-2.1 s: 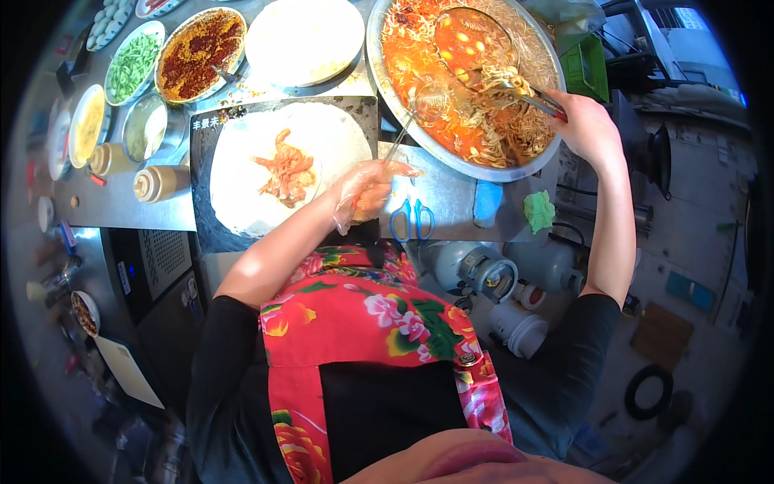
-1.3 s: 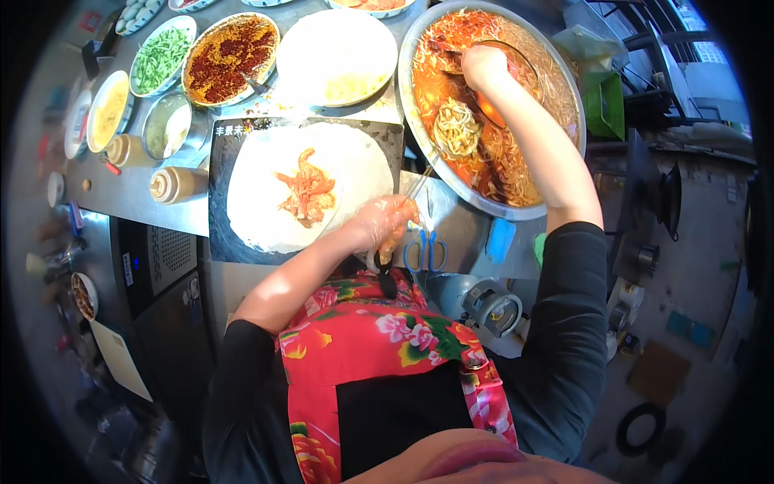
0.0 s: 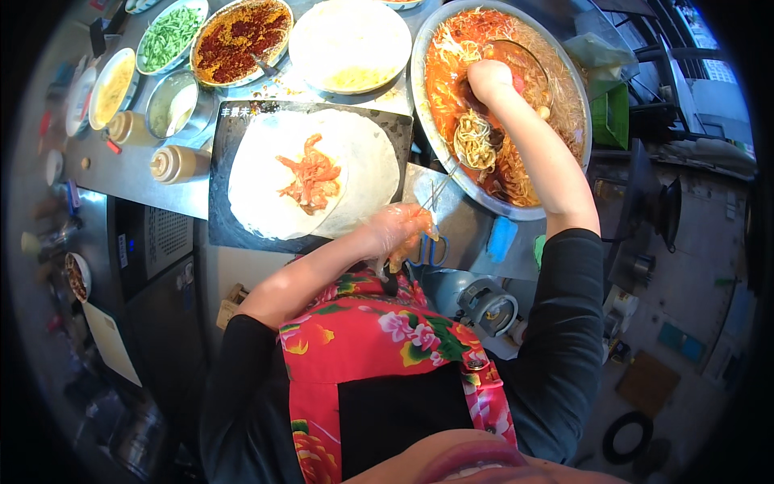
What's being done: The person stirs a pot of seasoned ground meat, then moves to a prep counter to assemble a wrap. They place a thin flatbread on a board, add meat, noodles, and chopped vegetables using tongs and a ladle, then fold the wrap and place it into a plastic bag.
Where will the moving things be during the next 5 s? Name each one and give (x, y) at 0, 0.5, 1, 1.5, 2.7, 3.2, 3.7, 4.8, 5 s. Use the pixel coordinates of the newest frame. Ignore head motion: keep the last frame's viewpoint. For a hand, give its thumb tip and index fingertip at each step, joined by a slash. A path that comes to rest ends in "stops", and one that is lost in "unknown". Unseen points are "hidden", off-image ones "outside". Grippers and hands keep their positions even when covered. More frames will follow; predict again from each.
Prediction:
metal tongs with red handle: (474, 80) (521, 87) (479, 73) (518, 94) (520, 120) (498, 145) (479, 147) (579, 149) (518, 174)
wire strainer with red handle: (447, 179) (431, 157) (440, 169) (434, 160) (436, 165) (448, 171) (461, 175) (435, 226) (435, 226)
bunch of noodles: (475, 142) (455, 117) (467, 128) (459, 118) (466, 122) (476, 128) (478, 133) (563, 126) (441, 172)
left hand: (428, 221)/(427, 233) (422, 197)/(420, 205) (425, 206)/(423, 217) (425, 195)/(424, 202) (422, 195)/(420, 203) (417, 198)/(415, 207) (425, 201)/(415, 206) (298, 218)/(308, 216) (262, 224)/(276, 221)
right hand: (480, 78)/(480, 77) (544, 112)/(539, 86) (490, 76)/(488, 70) (539, 116)/(535, 93) (543, 148)/(541, 119) (505, 177)/(519, 139) (482, 171)/(497, 153) (577, 190)/(598, 158) (521, 220)/(540, 174)

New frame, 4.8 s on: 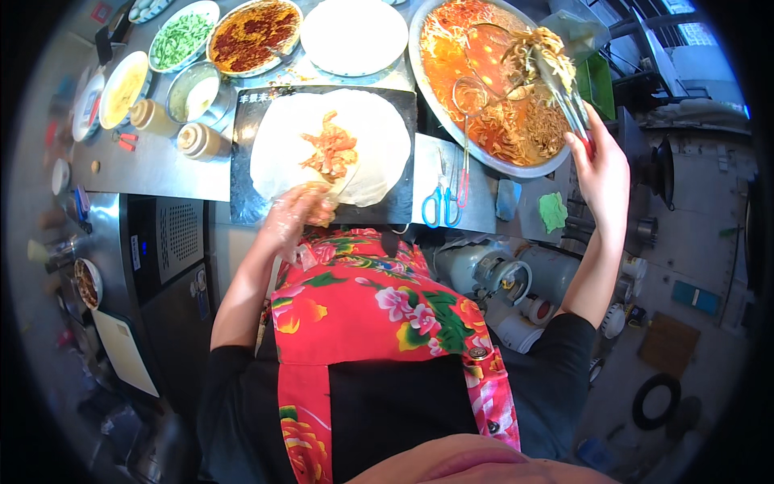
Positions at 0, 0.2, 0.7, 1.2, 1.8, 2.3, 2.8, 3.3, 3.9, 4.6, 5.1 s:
metal tongs with red handle: (566, 97) (502, 122) (383, 150) (367, 85) (389, 42) (357, 146) (366, 141) (200, 67) (200, 26) (194, 23) (212, 72)
bunch of noodles: (539, 56) (442, 83) (342, 135) (331, 143) (319, 153) stops
bunch of yellow vegetable shreds: hidden hidden hidden hidden (379, 34) (345, 125) (345, 131) (357, 147) stops
bunch of green cucumber strips: hidden hidden hidden hidden hidden hidden hidden hidden (237, 19) (231, 19) (276, 40)
left hand: (317, 188)/(325, 189) (281, 198)/(294, 196) (298, 178)/(309, 173) (335, 126)/(335, 118) (285, 193)/(289, 183) (301, 153)/(301, 144) (310, 147)/(312, 130) (345, 185)/(355, 174) (213, 212)/(217, 194) (261, 223)/(269, 202) (236, 212)/(242, 193)
right hand: (571, 132)/(585, 104) (524, 157)/(535, 116) (408, 152)/(417, 123) (404, 92)/(407, 61) (411, 52)/(412, 34) (398, 164)/(395, 138) (393, 177)/(401, 156) (318, 61)/(324, 31) (265, 14)/(272, 9) (247, 23)/(259, 17) (334, 82)/(339, 48)

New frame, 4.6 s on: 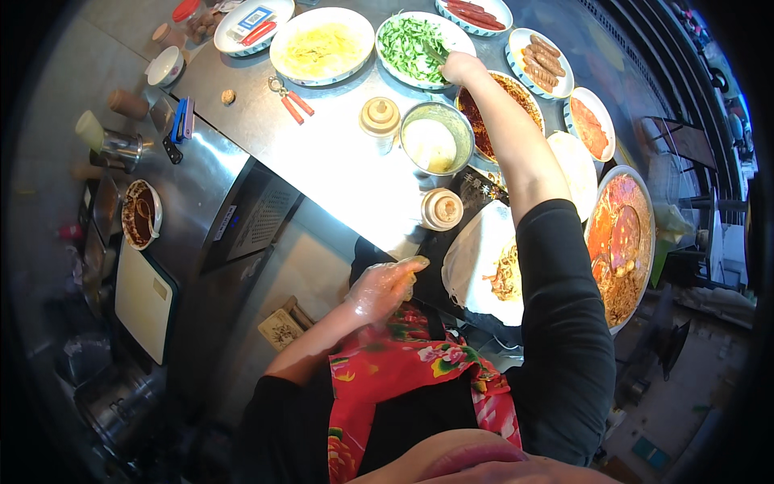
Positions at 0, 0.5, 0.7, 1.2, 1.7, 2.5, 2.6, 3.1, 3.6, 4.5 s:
metal tongs with red handle: (440, 57) (537, 199) (540, 284) (570, 198) (559, 254) stops
squeeze bottle of brown sauce: (440, 209) (440, 209) (440, 209) (440, 209) (415, 254) (515, 303) (525, 303) (571, 264) (425, 263) (420, 237)
white ladle spoon: (433, 150) (433, 150) (433, 150) (433, 150) (433, 150) (433, 150) (433, 150) hidden hidden (412, 162)
bunch of green cucumber strips: (423, 51) (504, 142) (519, 256) (489, 286) stops
left hand: (406, 278)/(422, 265) (390, 259)/(404, 246) (416, 272)/(431, 261) (423, 267)/(440, 255) (403, 199)/(419, 197) (447, 291)/(461, 286) (424, 297)/(445, 289) (421, 297)/(431, 289) (376, 231)/(382, 213) (360, 247)/(369, 234)
right hand: (442, 70)/(450, 70) (533, 213)/(541, 183) (532, 299)/(545, 274) (560, 192)/(570, 167) (435, 206)/(410, 214) (525, 284)/(522, 248) (512, 284)/(529, 257) (553, 244)/(583, 229) (442, 228)/(420, 224) (436, 172)/(433, 161)

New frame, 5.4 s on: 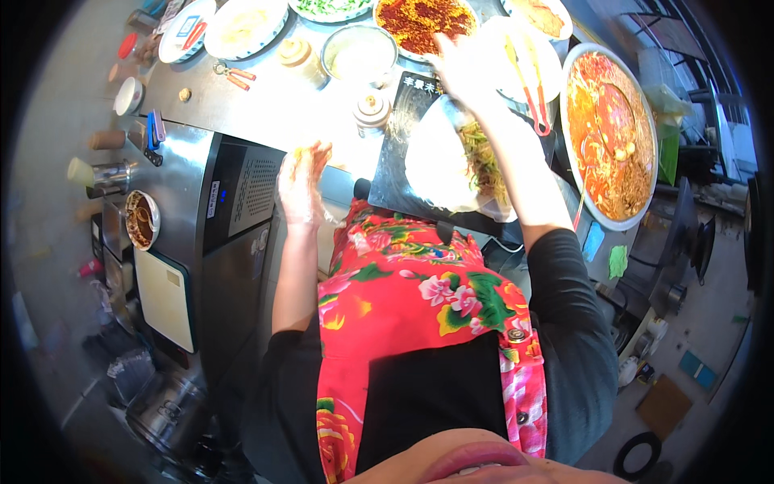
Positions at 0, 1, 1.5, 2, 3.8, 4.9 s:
metal tongs with red handle: (530, 85) (530, 85) (530, 85) (531, 76) (514, 168) (510, 192)
metal chili spoon: hidden (504, 69) (515, 130) (449, 61) stops
left hand: (307, 151)/(312, 143) (329, 155)/(337, 150) (370, 149)/(380, 141) (343, 179)/(345, 165) (451, 192)/(452, 184) (450, 159)/(449, 152)
right hand: (431, 54)/(445, 38) (535, 97)/(532, 97) (544, 187)/(538, 183) (489, 69)/(496, 56) (508, 196)/(512, 168) (505, 218)/(520, 197)

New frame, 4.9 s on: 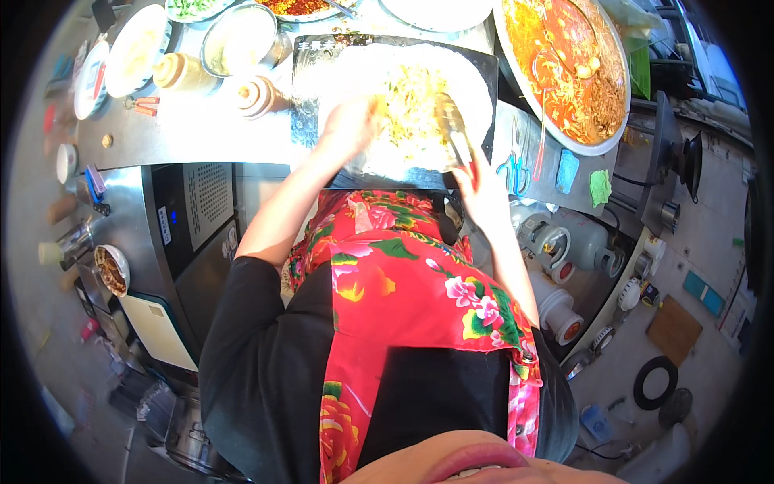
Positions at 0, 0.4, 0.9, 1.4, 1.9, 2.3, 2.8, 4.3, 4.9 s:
metal tongs with red handle: (457, 139) (460, 145) (467, 141) (469, 64) (467, 5) stops
thin flatbread wrap: (409, 106) (409, 106) (409, 106) (409, 106) (409, 106) (404, 106) (404, 107) (413, 87) (389, 88)
left hand: (382, 115)/(381, 106) (379, 122)/(382, 111) (398, 75)/(412, 60) (369, 132)/(368, 114) (361, 104)/(364, 88) (404, 174)/(390, 160) (407, 173)/(394, 165) (427, 129)/(431, 101) (428, 137)/(427, 117)
right hand: (458, 168)/(474, 140) (462, 167)/(466, 137) (488, 172)/(489, 137) (491, 91)/(487, 59) (435, 145)/(435, 139) (435, 151)/(433, 143) (432, 168)/(433, 163) (485, 130)/(483, 115) (401, 92)/(399, 84)

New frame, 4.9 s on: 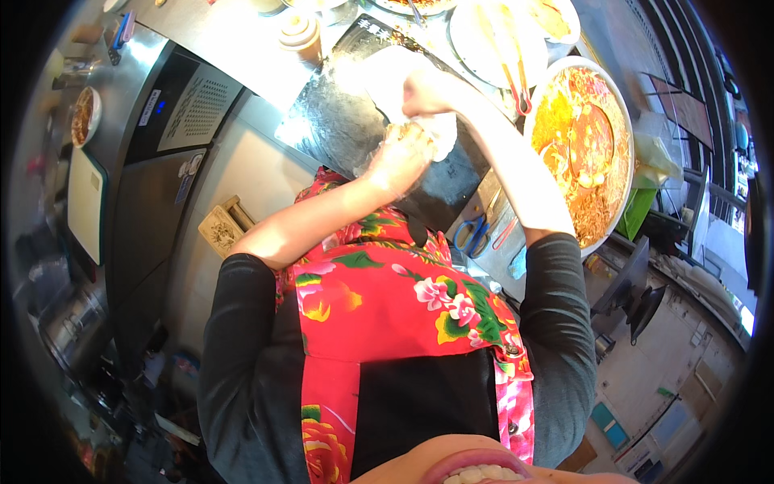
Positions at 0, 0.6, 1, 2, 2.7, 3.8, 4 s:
thin flatbread wrap: (411, 99) (404, 92) (390, 87) (399, 134) (416, 127) stops
left hand: (419, 159)/(427, 142) (411, 140)/(406, 118) (383, 106)/(361, 88) (402, 144)/(401, 113) (438, 211)/(445, 224) (328, 130)/(327, 130) (306, 182)/(306, 171)
right hand: (419, 108)/(421, 102) (450, 109)/(421, 85) (401, 110)/(382, 84) (411, 151)/(407, 119) (362, 234)/(385, 222) (462, 231)/(465, 231) (462, 232)/(464, 233)

